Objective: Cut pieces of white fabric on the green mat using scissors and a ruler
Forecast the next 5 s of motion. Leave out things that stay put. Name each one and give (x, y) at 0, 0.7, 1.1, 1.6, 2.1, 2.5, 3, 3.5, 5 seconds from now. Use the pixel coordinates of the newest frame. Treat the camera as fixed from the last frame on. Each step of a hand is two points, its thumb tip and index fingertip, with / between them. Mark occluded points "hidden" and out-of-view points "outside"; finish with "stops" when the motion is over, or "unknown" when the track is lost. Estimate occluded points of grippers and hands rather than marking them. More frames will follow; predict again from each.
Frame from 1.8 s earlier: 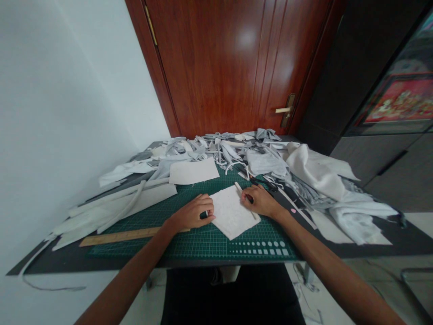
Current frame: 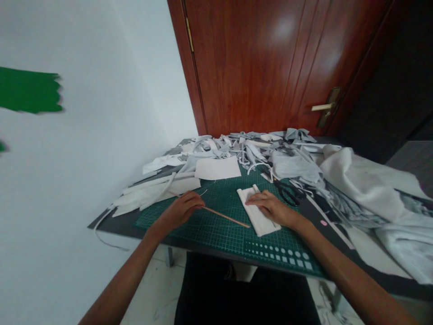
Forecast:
white fabric piece with curling edges: (258, 211) (258, 212) (256, 211) (258, 220) (257, 214) (254, 216) (258, 217) (254, 219) (255, 209)
wooden ruler: (206, 209) (253, 212) (236, 216) (253, 203) (248, 208) (243, 211) (252, 209) (244, 221) (232, 210)
left hand: (198, 206)/(204, 207) (248, 206)/(253, 214) (234, 210)/(236, 221) (245, 200)/(253, 204) (245, 203)/(252, 211) (237, 206)/(243, 215) (249, 206)/(254, 212) (249, 222)/(245, 224) (233, 209)/(234, 218)
right hand: (257, 205)/(245, 205) (258, 202)/(249, 200) (261, 202)/(255, 206) (253, 208)/(243, 212) (255, 203)/(251, 207) (258, 203)/(252, 203) (257, 202)/(253, 203) (257, 201)/(254, 204) (268, 189)/(262, 194)

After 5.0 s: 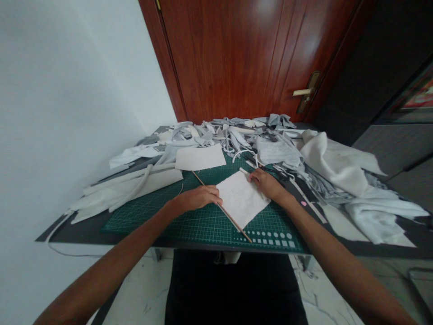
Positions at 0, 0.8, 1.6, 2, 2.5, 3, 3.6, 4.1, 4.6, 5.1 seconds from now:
white fabric piece with curling edges: (242, 199) (238, 195) (233, 198) (236, 200) (235, 199) (241, 195) (249, 194) (251, 192) (244, 192) (246, 203)
wooden ruler: (219, 204) (214, 209) (218, 201) (222, 190) (226, 188) (220, 191) (231, 186) (232, 188) (230, 188) (228, 210)
left hand: (220, 202)/(222, 209) (217, 217)/(220, 213) (216, 198)/(218, 202) (222, 187)/(223, 192) (222, 186)/(225, 189) (225, 192)/(217, 193) (236, 204)/(241, 205) (240, 202)/(243, 199) (249, 189)/(250, 188) (244, 186)/(242, 186)
right hand: (254, 178)/(249, 183) (248, 184)/(243, 185) (232, 218)/(227, 217) (237, 215)/(227, 217) (244, 210)/(227, 216) (247, 197)/(238, 202) (243, 192)/(244, 196) (252, 195)/(253, 198) (249, 194)/(245, 196) (258, 217)/(254, 224)

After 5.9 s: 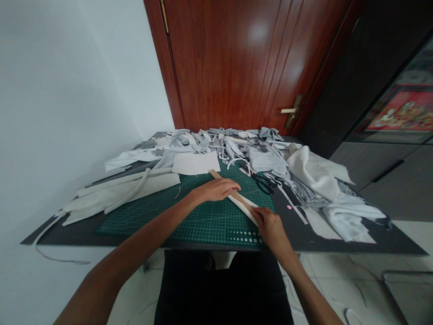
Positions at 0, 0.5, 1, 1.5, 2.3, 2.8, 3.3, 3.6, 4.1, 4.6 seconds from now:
white fabric piece with curling edges: (246, 206) (236, 206) (232, 209) (235, 211) (236, 211) (236, 212) (236, 211) stops
wooden ruler: (235, 196) (225, 200) (220, 209) (221, 214) (221, 216) (224, 218) stops
black scissors: (260, 181) (260, 181) (260, 181) (260, 181) (260, 181) (260, 181) (262, 179) (268, 187) (250, 203) (242, 192)
left hand: (232, 189)/(239, 192) (236, 198)/(237, 198) (239, 202)/(237, 203) (241, 201)/(238, 201) (241, 201)/(241, 201) (238, 211)/(245, 212) (238, 210)/(244, 213) (238, 211)/(244, 212) (238, 212)/(247, 213) (240, 213)/(247, 215)
right hand: (253, 213)/(249, 212) (249, 210)/(242, 210) (248, 212)/(239, 213) (253, 220)/(243, 223) (251, 223)/(241, 220) (259, 197)/(254, 198) (254, 178)/(257, 175) (266, 192)/(263, 191) (241, 197)/(247, 208) (238, 196)/(237, 196)

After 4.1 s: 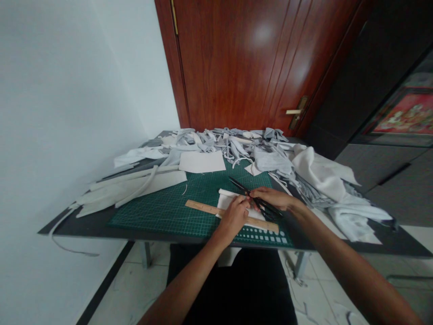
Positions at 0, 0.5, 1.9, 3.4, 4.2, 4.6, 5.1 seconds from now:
black scissors: (256, 200) (247, 190) (240, 176) (245, 179) stops
bunch of long off-white fabric strips: (132, 188) (132, 188) (132, 188) (132, 188) (132, 188) (134, 182) (158, 180)
left hand: (244, 209)/(252, 210) (245, 210)/(252, 212) (244, 210)/(251, 212) (234, 227)/(247, 216) (251, 244)/(247, 219) (252, 247)/(248, 219) (251, 250)/(244, 220)
right hand: (247, 194)/(252, 205) (243, 193)/(242, 194) (240, 179)/(238, 175) (253, 222)/(248, 220) unknown

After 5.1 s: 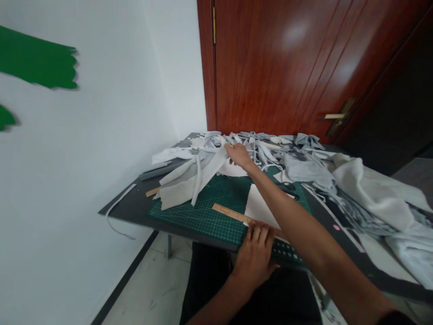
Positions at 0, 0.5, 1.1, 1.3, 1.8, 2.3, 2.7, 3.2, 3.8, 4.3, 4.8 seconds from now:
wooden ruler: (257, 224) (262, 226) (265, 229) (266, 228) (259, 224) stops
bunch of long off-white fabric strips: (193, 179) (226, 181) (229, 181) (229, 181) (229, 181) (208, 177) (214, 176) stops
pink tailor's chalk: hidden (175, 186) (200, 186) (208, 187) (229, 187) (223, 176) (262, 205) (247, 211) (246, 211) (249, 211) (258, 214)
left hand: (281, 265)/(274, 230) (282, 264)/(274, 230) (279, 262)/(274, 231) (275, 253)/(274, 231) (281, 263)/(274, 230) (281, 264)/(274, 231) (278, 264)/(275, 229) stops
right hand: (225, 143)/(226, 154) (250, 171)/(250, 166) (170, 190)/(169, 187) (174, 193)/(172, 192) (225, 196)/(230, 193) (218, 182)/(221, 183) (258, 209)/(258, 212) (247, 212)/(245, 213) (247, 212)/(245, 215) (252, 215)/(250, 218) (258, 217)/(257, 221)

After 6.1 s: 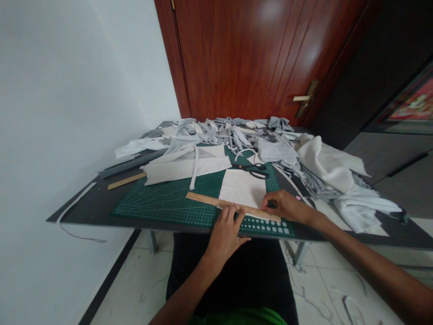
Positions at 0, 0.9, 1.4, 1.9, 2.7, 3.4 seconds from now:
pink tailor's chalk: (265, 205) (295, 194) stops
crumpled cream and white cloth bundle: (327, 163) (327, 163) (323, 161) (307, 144) (278, 115) (237, 151)
right hand: (262, 209)/(264, 212) (293, 174)/(295, 173) (272, 155)/(282, 151) unknown

